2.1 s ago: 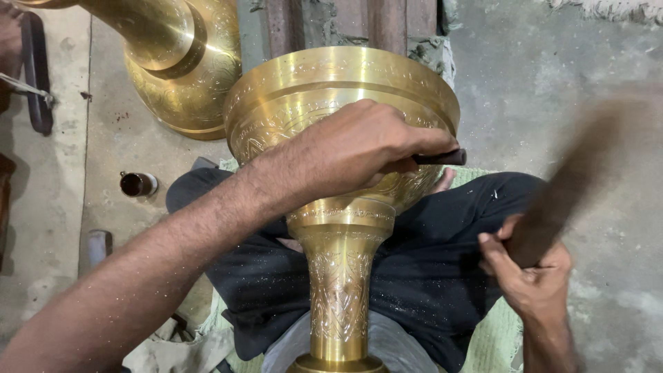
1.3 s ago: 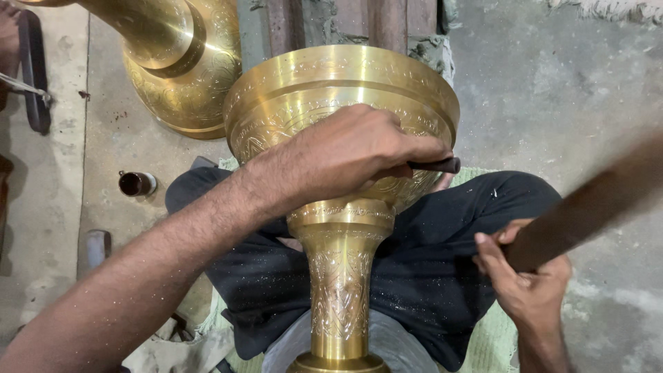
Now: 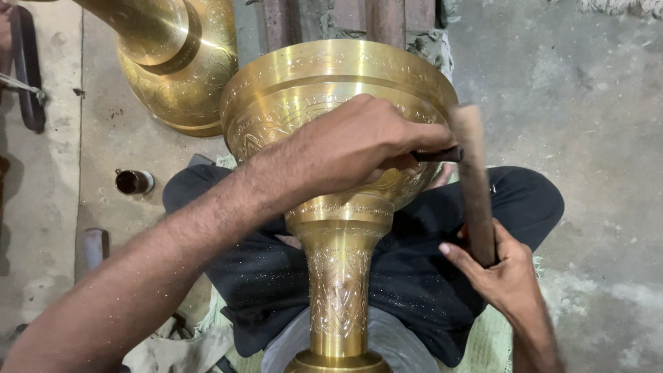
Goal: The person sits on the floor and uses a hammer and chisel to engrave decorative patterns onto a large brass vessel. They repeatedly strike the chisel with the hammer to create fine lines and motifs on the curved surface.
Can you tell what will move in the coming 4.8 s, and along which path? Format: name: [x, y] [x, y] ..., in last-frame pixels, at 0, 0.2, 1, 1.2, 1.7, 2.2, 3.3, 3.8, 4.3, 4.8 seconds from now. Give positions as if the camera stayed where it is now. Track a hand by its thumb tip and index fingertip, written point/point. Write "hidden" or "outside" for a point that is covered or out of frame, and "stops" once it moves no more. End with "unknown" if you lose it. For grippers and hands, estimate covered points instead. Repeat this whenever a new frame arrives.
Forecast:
small steel chisel: [426, 155] [428, 157] [426, 162] [423, 163] [419, 166] [422, 156] [423, 164] [422, 168] [420, 170] [428, 165]
wooden stick mallet: [476, 186] [466, 190] [566, 207] [561, 202] [534, 199] [506, 183] [506, 195] [590, 215] [495, 202] [473, 189]
left hand: [415, 157]/[445, 141] [418, 154]/[444, 146] [413, 157]/[444, 147] [408, 158]/[442, 148] [409, 165]/[440, 152] [414, 161]/[444, 150] [409, 158]/[443, 147] [410, 161]/[437, 154] [408, 165]/[434, 159] [416, 156]/[450, 149]
right hand: [450, 246]/[465, 233] [461, 245]/[473, 230] [492, 241]/[503, 233] [490, 244]/[501, 235] [483, 244]/[494, 237] [468, 245]/[479, 235] [484, 244]/[492, 236] [485, 239]/[492, 239] [483, 241]/[493, 240] [456, 246]/[466, 234]

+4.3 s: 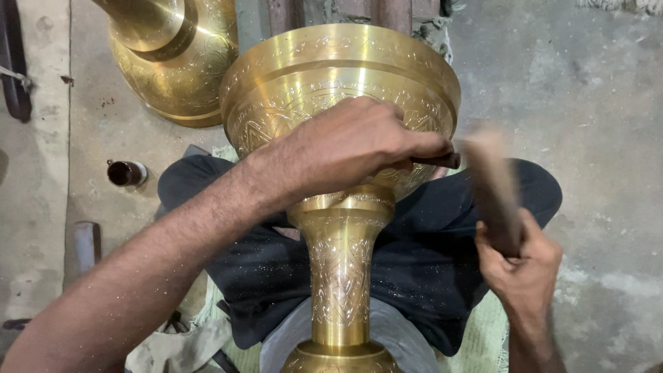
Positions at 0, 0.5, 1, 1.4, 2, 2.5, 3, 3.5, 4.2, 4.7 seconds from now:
small steel chisel: [424, 160] [432, 155] [429, 158] [428, 162] [424, 160] [315, 159] [291, 299] [290, 293] [345, 304] [294, 300]
wooden stick mallet: [494, 194] [472, 181] [578, 201] [563, 197] [563, 206] [585, 270] [399, 345] [389, 343] [438, 324] [435, 340]
left hand: [412, 155]/[438, 149] [420, 146]/[454, 139] [417, 153]/[444, 144] [414, 150]/[442, 146] [417, 161]/[444, 150] [330, 169]/[342, 154] [286, 308]/[292, 308] [274, 335]/[294, 305] [371, 350]/[366, 324] [276, 366]/[304, 307]
right hand: [482, 232]/[492, 231] [455, 238]/[464, 225] [482, 231]/[491, 231] [476, 229]/[487, 230] [478, 229]/[491, 229] [487, 253]/[507, 252] [428, 326]/[399, 276] [411, 351]/[414, 358] [478, 329]/[465, 287] [496, 344]/[461, 307]

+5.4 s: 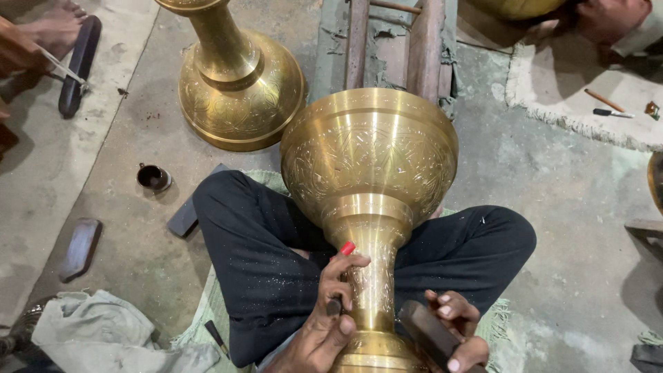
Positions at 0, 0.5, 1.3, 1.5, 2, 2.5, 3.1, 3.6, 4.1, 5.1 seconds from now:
small steel chisel: [339, 288] [332, 285] [328, 291] [329, 293] [342, 296] [362, 301] [298, 175] [275, 149] [327, 284] [339, 277]
wooden stick mallet: [432, 336] [424, 328] [418, 345] [417, 345] [438, 341] [423, 330] [568, 286] [567, 250] [428, 335] [447, 340]
left hand: [349, 315]/[348, 304] [348, 320]/[342, 305] [323, 338]/[332, 308] [321, 340]/[333, 311] [353, 348]/[352, 312] [383, 348]/[367, 316] [304, 183]/[308, 160] [295, 158]/[288, 143] [325, 315]/[325, 294] [353, 283]/[346, 284]
right hand: [441, 352]/[456, 359] [427, 335]/[441, 347] outside/[426, 367] outside/[426, 370] [447, 369]/[445, 357] [439, 347]/[436, 348] [500, 258]/[494, 263] [503, 254]/[499, 250] [445, 346]/[442, 345] [456, 351]/[432, 343]

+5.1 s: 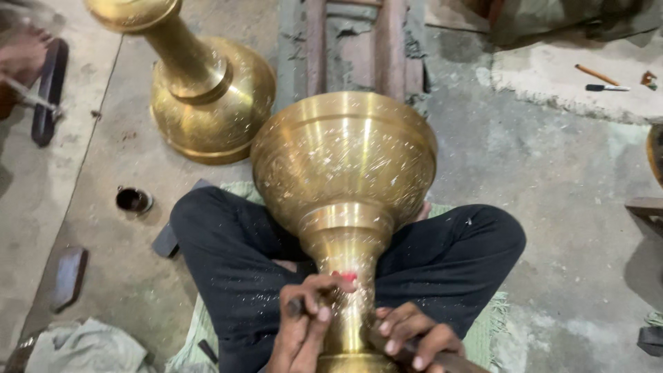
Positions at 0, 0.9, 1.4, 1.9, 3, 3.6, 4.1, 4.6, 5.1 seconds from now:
small steel chisel: [315, 295] [386, 147] [388, 155] [385, 157] [379, 162] [371, 172] [370, 183] [372, 185] [378, 164]
wooden stick mallet: [430, 354] [538, 143] [497, 136] [464, 146] [466, 152] [448, 161] [438, 173] [443, 163] [456, 139]
left hand: [330, 301]/[323, 303] [390, 159]/[394, 130] [386, 167]/[391, 135] [394, 168]/[389, 152] [388, 166]/[392, 147] [387, 171]/[387, 159] [388, 176]/[384, 163] [374, 185]/[377, 186] [379, 170]/[381, 143]
right hand: [439, 366]/[415, 358] [515, 225]/[531, 200] [529, 199]/[541, 175] [525, 184]/[527, 166] [518, 194]/[521, 172] [518, 187]/[520, 170] [514, 196]/[511, 169] [502, 189]/[503, 178] [512, 204]/[516, 141]

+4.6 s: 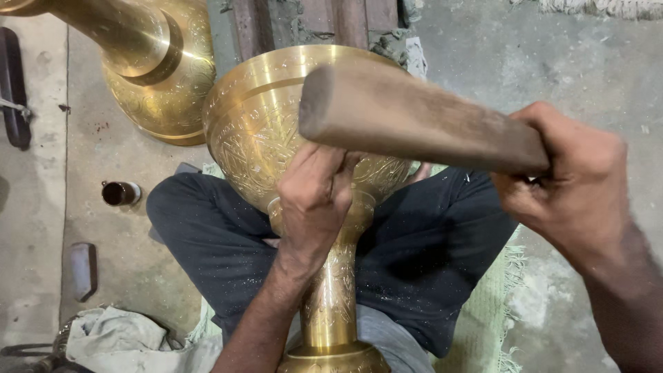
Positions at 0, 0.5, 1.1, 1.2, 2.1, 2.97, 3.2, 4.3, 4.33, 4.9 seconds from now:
small steel chisel: [341, 160] [340, 136] [331, 160] [337, 147] [339, 160] [329, 142] [334, 144] [330, 169] [332, 163] [329, 161]
wooden stick mallet: [425, 122] [434, 90] [393, 138] [394, 121] [398, 138] [458, 107] [449, 123] [394, 141] [396, 134] [390, 149]
left hand: [344, 159]/[346, 160] [344, 142]/[339, 110] [347, 149]/[344, 143] [347, 149]/[344, 148] [351, 152]/[346, 141] [333, 144]/[338, 124] [345, 147]/[338, 120] [354, 154]/[342, 155] [354, 152]/[343, 153] [349, 160]/[346, 154]
right hand: [499, 148]/[500, 135] [510, 168]/[512, 85] [487, 162]/[460, 105] [487, 164]/[470, 101] [490, 165]/[481, 125] [492, 193]/[507, 143] [502, 181]/[510, 136] [503, 143]/[507, 136] [496, 143]/[505, 135] [495, 149]/[498, 145]

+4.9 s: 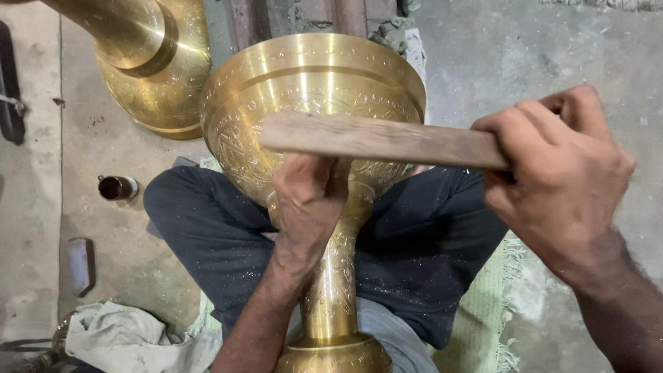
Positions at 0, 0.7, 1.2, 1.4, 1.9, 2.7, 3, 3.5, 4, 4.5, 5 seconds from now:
small steel chisel: [327, 152] [323, 151] [338, 135] [336, 133] [333, 135] [338, 140] [332, 164] [337, 137] [332, 146] [309, 133] [280, 118]
wooden stick mallet: [388, 140] [407, 132] [452, 82] [435, 81] [404, 112] [405, 102] [393, 146] [425, 106] [394, 121] [380, 144] [467, 137]
left hand: [347, 151]/[344, 144] [342, 145]/[339, 133] [343, 141]/[342, 118] [344, 140]/[341, 112] [349, 136]/[340, 118] [353, 148]/[347, 137] [350, 150]/[344, 146] [337, 146]/[339, 123] [345, 147]/[339, 137] [338, 155]/[334, 149] [313, 124]/[311, 101]
right hand: [494, 139]/[497, 134] [487, 160]/[492, 141] [502, 167]/[515, 81] [500, 162]/[510, 74] [498, 152]/[477, 90] [484, 151]/[469, 113] [490, 152]/[471, 125] [505, 167]/[502, 99] [488, 149]/[474, 95] [485, 158]/[470, 112] [498, 168]/[514, 134]

